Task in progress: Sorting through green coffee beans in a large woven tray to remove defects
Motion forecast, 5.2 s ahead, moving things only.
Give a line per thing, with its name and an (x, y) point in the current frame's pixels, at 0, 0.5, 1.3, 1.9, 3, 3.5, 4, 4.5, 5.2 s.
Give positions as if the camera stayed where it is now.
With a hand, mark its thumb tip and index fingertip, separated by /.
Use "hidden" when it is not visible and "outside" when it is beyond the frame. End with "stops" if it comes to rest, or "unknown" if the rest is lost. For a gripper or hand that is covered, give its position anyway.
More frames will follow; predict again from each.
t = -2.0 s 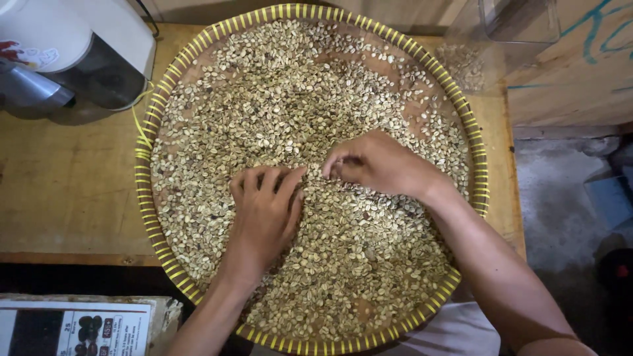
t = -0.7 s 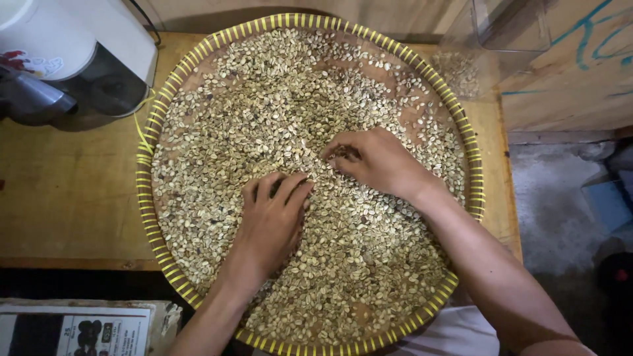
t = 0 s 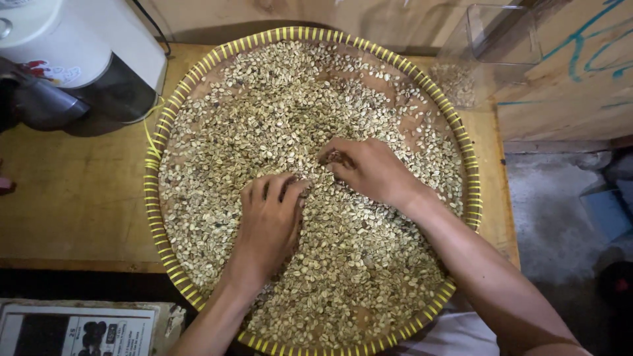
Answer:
small handful of dark coffee beans: (338, 157) (349, 152) hidden hidden hidden (344, 177) (345, 174) (349, 162) (343, 178)
left hand: (297, 208)/(303, 190) (298, 203)/(298, 185) (298, 203)/(300, 185) (300, 207)/(307, 191) (314, 215)/(318, 199) (320, 226)/(319, 221) (317, 223)/(318, 216) (308, 207)/(307, 201) (297, 196)/(297, 194)
right hand: (329, 173)/(318, 166) (338, 164)/(328, 158) (339, 161)/(334, 161) (359, 127)/(354, 148) (347, 161)/(354, 154) (331, 193)/(320, 182) (335, 191)/(325, 179) (333, 179)/(331, 172) (337, 162)/(337, 168)

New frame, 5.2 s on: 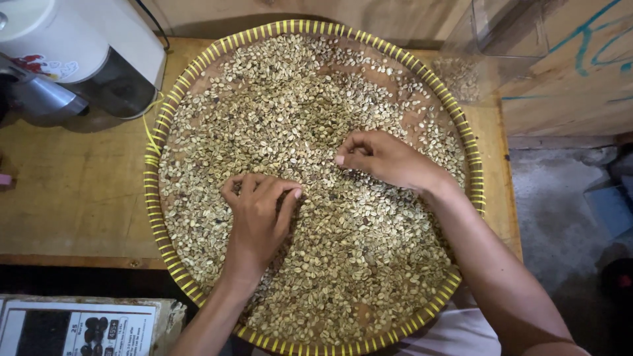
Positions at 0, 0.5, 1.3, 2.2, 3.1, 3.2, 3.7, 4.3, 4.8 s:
small handful of dark coffee beans: (344, 175) (340, 187) hidden hidden hidden hidden (358, 171) (358, 177) (354, 179)
left hand: (298, 192)/(298, 190) (302, 198)/(302, 193) (325, 217)/(321, 200) (304, 209)/(313, 192) (307, 213)/(309, 216) (303, 206)/(306, 217) (298, 211)/(312, 203) stops
right hand: (338, 158)/(338, 164) (319, 172)/(305, 184) (346, 133)/(334, 146) (338, 172)/(328, 161) (349, 192)/(335, 198) (351, 193)/(338, 199) (346, 187)/(334, 187) (349, 198)/(333, 185) (340, 199)/(328, 184)

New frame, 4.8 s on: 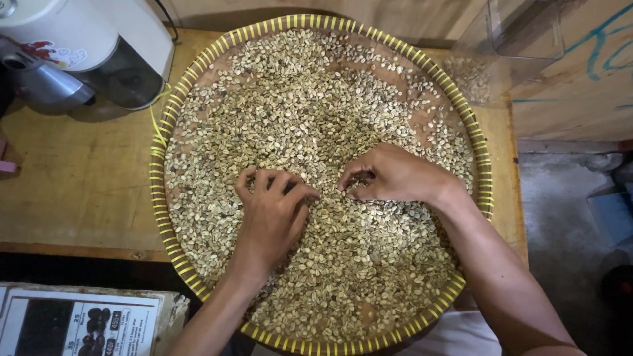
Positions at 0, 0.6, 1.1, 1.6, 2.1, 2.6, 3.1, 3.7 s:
left hand: (303, 205)/(316, 199) (304, 203)/(315, 198) (312, 205)/(318, 193) (314, 203)/(317, 192) (313, 201)/(316, 191) (318, 203)/(321, 193) (317, 205)/(313, 201) (297, 194)/(293, 170)
right hand: (348, 197)/(336, 182) (349, 185)/(336, 179) (355, 154)/(350, 165) (347, 176)/(341, 171) (359, 151)/(349, 144) (370, 133)/(363, 160) (369, 118)/(362, 122) (354, 145)/(337, 144)

